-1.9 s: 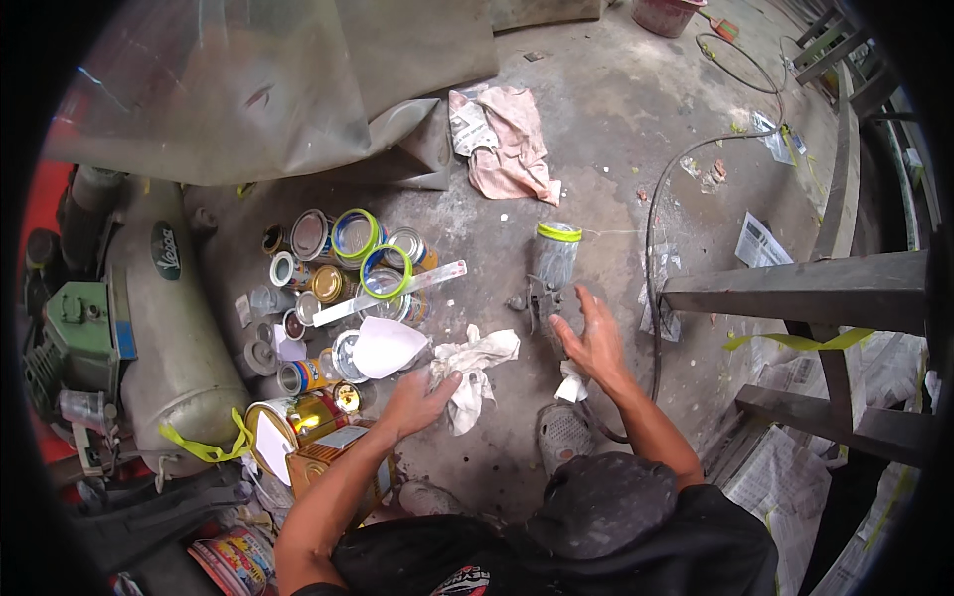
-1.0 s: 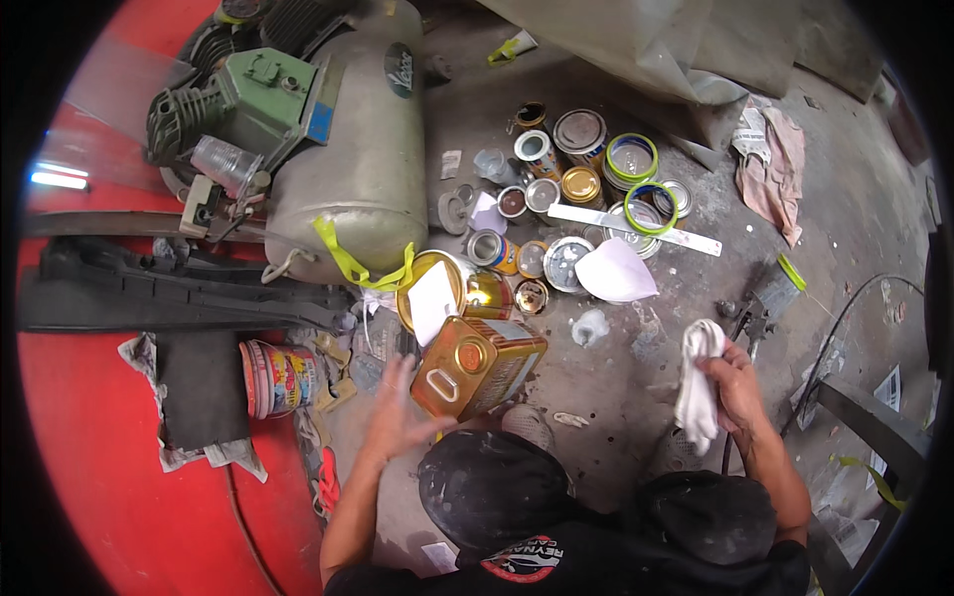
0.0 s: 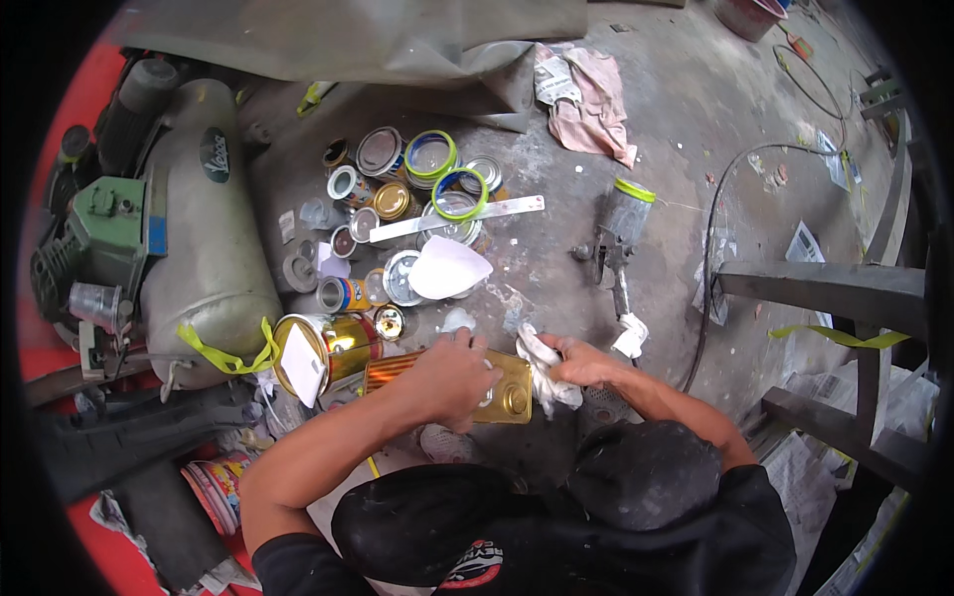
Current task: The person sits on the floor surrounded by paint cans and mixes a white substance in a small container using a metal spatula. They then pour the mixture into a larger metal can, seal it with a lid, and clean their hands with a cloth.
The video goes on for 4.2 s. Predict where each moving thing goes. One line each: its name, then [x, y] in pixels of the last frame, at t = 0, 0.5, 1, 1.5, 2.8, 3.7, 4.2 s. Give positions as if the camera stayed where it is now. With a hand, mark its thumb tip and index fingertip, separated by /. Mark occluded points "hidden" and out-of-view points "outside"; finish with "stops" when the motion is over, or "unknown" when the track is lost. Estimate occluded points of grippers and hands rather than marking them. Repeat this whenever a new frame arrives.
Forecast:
crumpled white rag: [544, 370] [551, 364] [544, 362] [513, 350] [532, 270] [575, 189] [645, 261]
rectangular gold and orange tin: [465, 387] [474, 378] [474, 377] [378, 388] [373, 396] stops
left hand: [457, 421]/[493, 371] [485, 413]/[504, 368] [479, 417]/[503, 364] [381, 447]/[359, 383] [563, 261]/[534, 194] [577, 202]/[562, 173] [652, 291]/[647, 266]
right hand: [548, 373]/[527, 346] [562, 356]/[549, 334] [548, 359]/[535, 344] [513, 352]/[497, 337] [555, 288]/[535, 266] [589, 268]/[596, 220] [595, 268]/[603, 223]

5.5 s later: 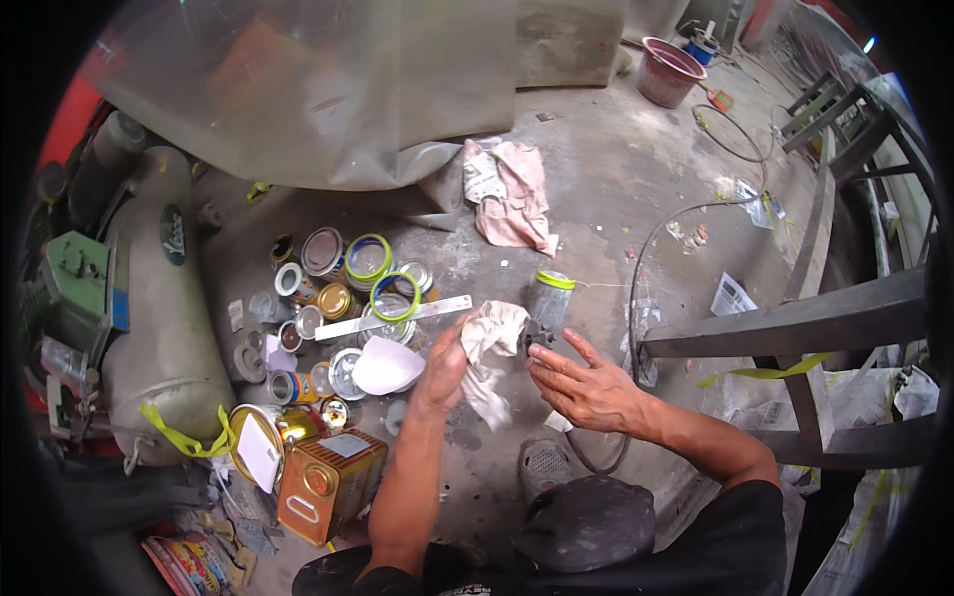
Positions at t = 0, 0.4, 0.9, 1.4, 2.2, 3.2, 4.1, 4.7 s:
crumpled white rag: [489, 346] [552, 349] [554, 329] [499, 352] [568, 354] [526, 312] [532, 322] [583, 344]
left hand: [481, 322]/[503, 314] [552, 341]/[552, 338] [574, 359]/[556, 318] [479, 313]/[503, 301] [583, 393]/[584, 363] [533, 322]/[539, 305] [531, 322]/[519, 298] [596, 374]/[585, 338]
right hand: [558, 398]/[538, 380] [567, 401]/[550, 392] [550, 334]/[562, 282] [512, 379]/[516, 319] [620, 301]/[582, 273] [573, 379]/[542, 307] [612, 337]/[533, 323] [661, 321]/[590, 289]

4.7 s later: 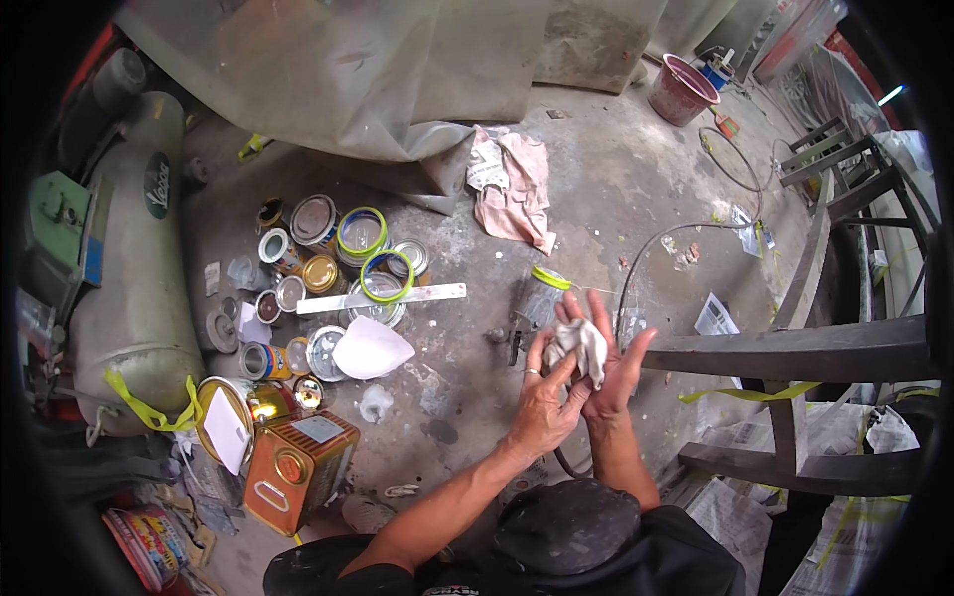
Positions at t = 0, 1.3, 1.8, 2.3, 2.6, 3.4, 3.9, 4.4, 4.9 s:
crumpled white rag: [577, 347] [512, 329] [508, 335] [525, 341] [517, 358] [542, 347] [570, 320] [436, 378] [497, 322]
left hand: [588, 380]/[580, 342] [511, 323]/[519, 331] [490, 320]/[520, 314] [539, 346]/[529, 342] [478, 319]/[538, 332] [456, 326]/[530, 303] [524, 328]/[473, 266] [428, 307]/[395, 296] [523, 346]/[492, 303]
right hand: [658, 334]/[588, 293] [503, 442]/[539, 320] [631, 321]/[583, 350] [546, 382]/[529, 339] [500, 391]/[516, 337] [523, 325]/[512, 327] [598, 313]/[567, 272] [452, 426]/[429, 400] [503, 296]/[487, 292]

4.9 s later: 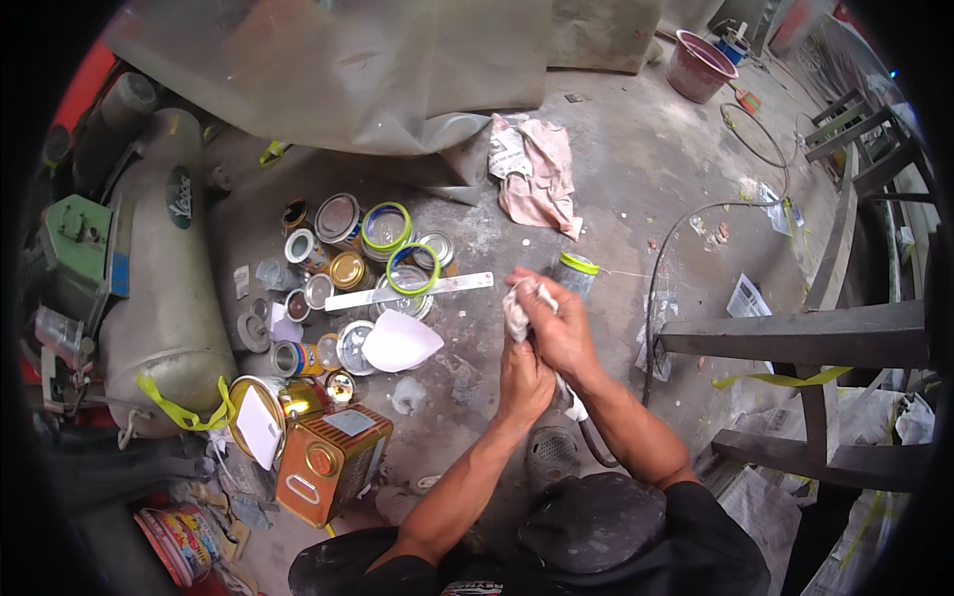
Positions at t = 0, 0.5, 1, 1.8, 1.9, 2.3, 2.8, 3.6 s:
crumpled white rag: [523, 310] [500, 318] [583, 311] [488, 349] [512, 328] [602, 315] [506, 371] [537, 334]
left hand: [550, 333]/[517, 291] [506, 315]/[458, 283] [539, 312]/[530, 288] [465, 311]/[451, 297] [492, 311]/[478, 294] [419, 300]/[529, 270] [506, 332]/[570, 315] [465, 302]/[493, 293]
right hand: [527, 283]/[512, 280] [506, 333]/[502, 304] [613, 286]/[576, 292] [478, 370]/[470, 335] [505, 331]/[495, 316] [643, 259]/[596, 246] [529, 400]/[522, 329] [516, 345]/[518, 293]

